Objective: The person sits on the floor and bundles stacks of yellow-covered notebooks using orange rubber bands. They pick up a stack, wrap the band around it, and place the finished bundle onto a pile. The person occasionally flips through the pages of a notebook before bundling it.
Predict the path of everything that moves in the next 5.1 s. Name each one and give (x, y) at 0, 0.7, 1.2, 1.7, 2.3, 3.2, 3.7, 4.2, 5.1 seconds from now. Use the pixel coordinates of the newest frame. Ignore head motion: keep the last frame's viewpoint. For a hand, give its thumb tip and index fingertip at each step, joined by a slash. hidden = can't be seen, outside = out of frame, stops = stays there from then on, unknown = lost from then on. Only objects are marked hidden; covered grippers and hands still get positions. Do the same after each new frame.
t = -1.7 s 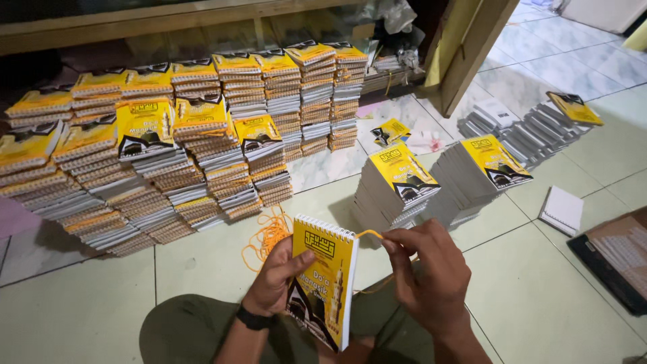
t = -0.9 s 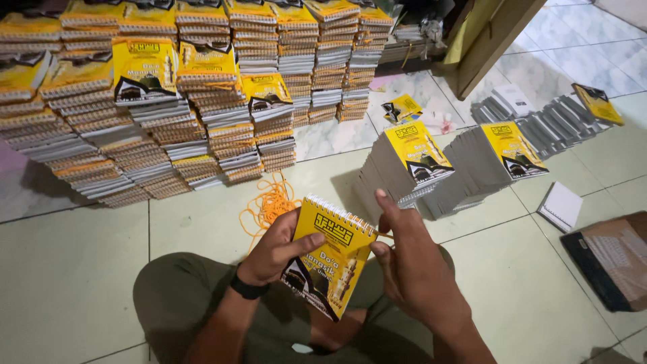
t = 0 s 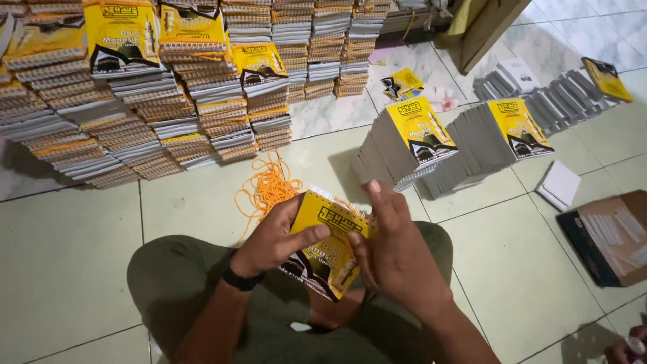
yellow spiral notebook: (326, 246) (326, 242) (322, 241) (321, 241) (324, 245) (323, 240) (327, 239) (327, 240) (307, 231)
orange cord: (362, 216) (368, 220) (371, 221) (366, 215) (376, 225) (372, 222) (371, 224) (372, 221) (319, 194)
left hand: (327, 236)/(336, 218) (321, 236)/(326, 222) (316, 236)/(321, 221) (318, 234)/(323, 218) (317, 237)/(323, 224) (314, 232)/(321, 217) (320, 235)/(325, 220) (322, 236)/(326, 219) (295, 187)/(312, 183)
right hand: (353, 240)/(372, 190) (390, 231)/(389, 187) (392, 233)/(382, 219) (357, 247)/(381, 192) (396, 234)/(412, 191) (380, 238)/(393, 196) (373, 239)/(376, 193) (373, 244)/(389, 195) (330, 206)/(333, 168)

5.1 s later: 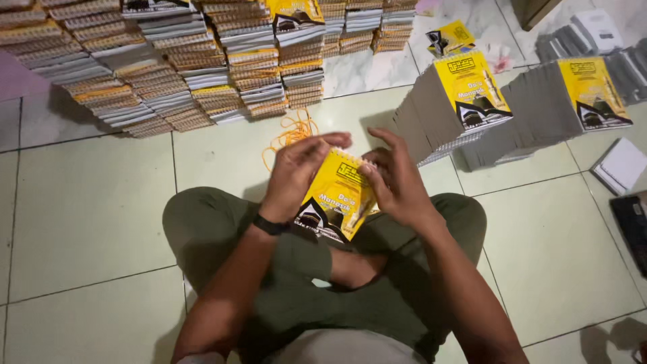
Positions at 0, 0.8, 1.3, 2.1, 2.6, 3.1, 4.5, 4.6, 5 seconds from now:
yellow spiral notebook: (337, 197) (317, 196) stops
orange cord: (354, 159) (253, 140) (335, 179) (335, 184) (335, 183) (337, 189) (341, 188) (343, 188) (340, 196)
left hand: (329, 150)/(347, 147) (178, 90)/(189, 88) (340, 170)/(349, 167) (322, 152)/(327, 154) (315, 149)/(321, 149) (349, 173)/(351, 176) (348, 186)/(352, 190) (349, 185)/(352, 189) (351, 190)/(351, 193)
right hand: (364, 172)/(370, 132) (383, 142)/(381, 142) (361, 162)/(353, 153) (352, 196)/(350, 197) (360, 211)/(357, 210) (351, 176)/(348, 169) (349, 180)/(348, 179) (350, 182)/(347, 173) (346, 189)/(347, 184)

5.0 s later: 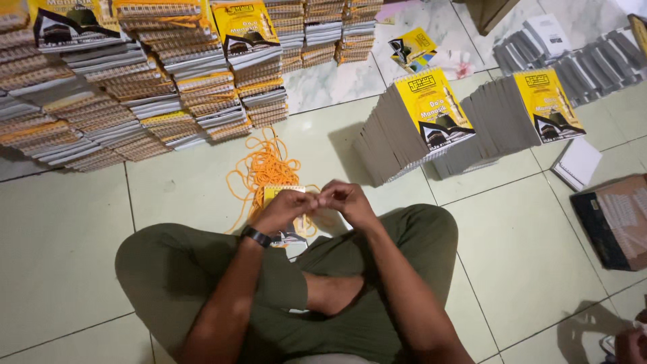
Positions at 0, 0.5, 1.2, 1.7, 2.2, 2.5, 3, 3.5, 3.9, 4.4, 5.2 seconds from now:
orange cord: (310, 214) (313, 199) (312, 210) (315, 201) (319, 200) (317, 200) (313, 199) (316, 213) (315, 204) (313, 196) (315, 195)
left hand: (321, 208)/(323, 210) (316, 193)/(320, 196) (323, 214)/(319, 212) (312, 200)/(314, 195) (319, 200)/(322, 199) (317, 199)/(318, 194) (311, 197)/(314, 191) (321, 199)/(320, 191) (320, 199)/(323, 193) (312, 195)/(311, 194) (313, 202)/(312, 195)
right hand: (317, 208)/(318, 201) (316, 196)/(317, 191) (308, 208)/(310, 207) (316, 194)/(315, 194) (319, 198)/(316, 196) (320, 195)/(317, 191) (315, 196)/(313, 196) stops

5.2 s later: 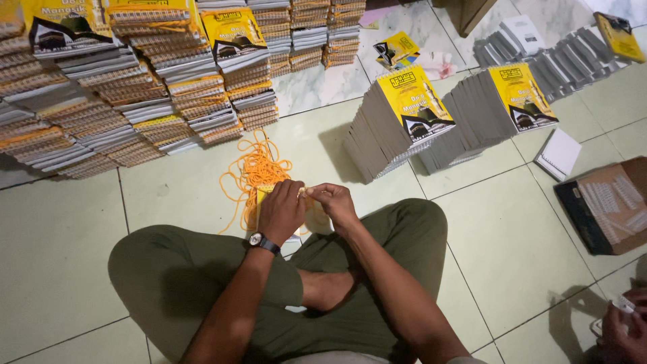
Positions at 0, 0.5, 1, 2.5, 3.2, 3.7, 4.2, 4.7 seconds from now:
left hand: (304, 201)/(303, 193) (306, 206)/(311, 199) (308, 208)/(306, 207) stops
right hand: (308, 198)/(309, 197) (309, 202)/(309, 201) (307, 196)/(311, 201) (310, 202)/(314, 207) (312, 204)/(305, 195) (317, 204)/(316, 207) (313, 208)/(318, 208) (310, 208)/(303, 186)

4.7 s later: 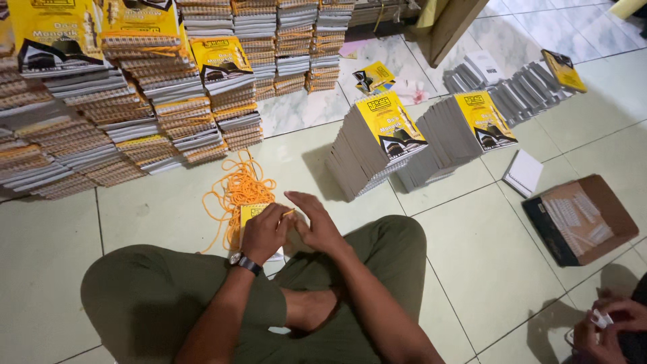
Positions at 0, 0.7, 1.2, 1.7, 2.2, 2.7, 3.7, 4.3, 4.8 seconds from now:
yellow spiral notebook: (261, 235) (261, 235) (261, 235) (261, 235) (261, 235) (261, 235) (270, 234) (248, 210) (284, 305)
orange cord: (289, 213) (289, 214) (287, 213) (290, 215) (288, 218) (287, 215) (326, 199) (376, 189) (377, 239)
left hand: (291, 222)/(291, 219) (288, 222)/(286, 218) (286, 225)/(286, 223) (287, 220)/(286, 222) (289, 226)/(287, 225) (289, 226)/(285, 225) (274, 220)/(249, 213) (227, 189)/(223, 197) (257, 274)/(271, 253)
right hand: (293, 223)/(286, 201) (294, 221)/(290, 219) (293, 222)/(291, 223) (294, 217)/(294, 225) (289, 220)/(289, 225) (288, 219)/(286, 225) (376, 173)/(360, 171) (509, 185)/(506, 198) (460, 166)/(457, 172)

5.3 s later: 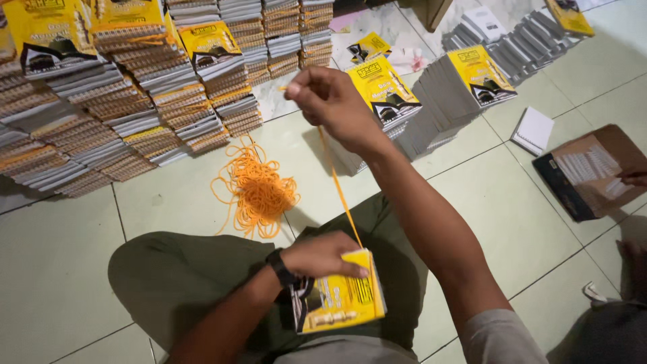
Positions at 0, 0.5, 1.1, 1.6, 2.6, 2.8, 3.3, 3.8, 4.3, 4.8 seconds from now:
yellow spiral notebook: (339, 295) (293, 208) (286, 193) (332, 239) (361, 241) stops
orange cord: (342, 197) (340, 170) (324, 168) (361, 213) (341, 216) (339, 218) (346, 215) stops
left hand: (369, 282)/(355, 283) (308, 178)/(291, 192) (281, 178)/(282, 173) (338, 237)/(335, 226) (344, 226)/(346, 212) (340, 229)/(342, 220) (341, 227)/(342, 227) (341, 225)/(343, 227) (342, 216)/(347, 214) (342, 218)/(345, 216)
right hand: (289, 96)/(293, 103) (413, 171)/(405, 173) (420, 159)/(413, 157) (365, 149)/(364, 148) (347, 227)/(350, 222) (346, 223)/(349, 219) (347, 225)/(352, 224) (349, 229)/(353, 227) (345, 223)/(348, 221) (350, 229)/(350, 224)

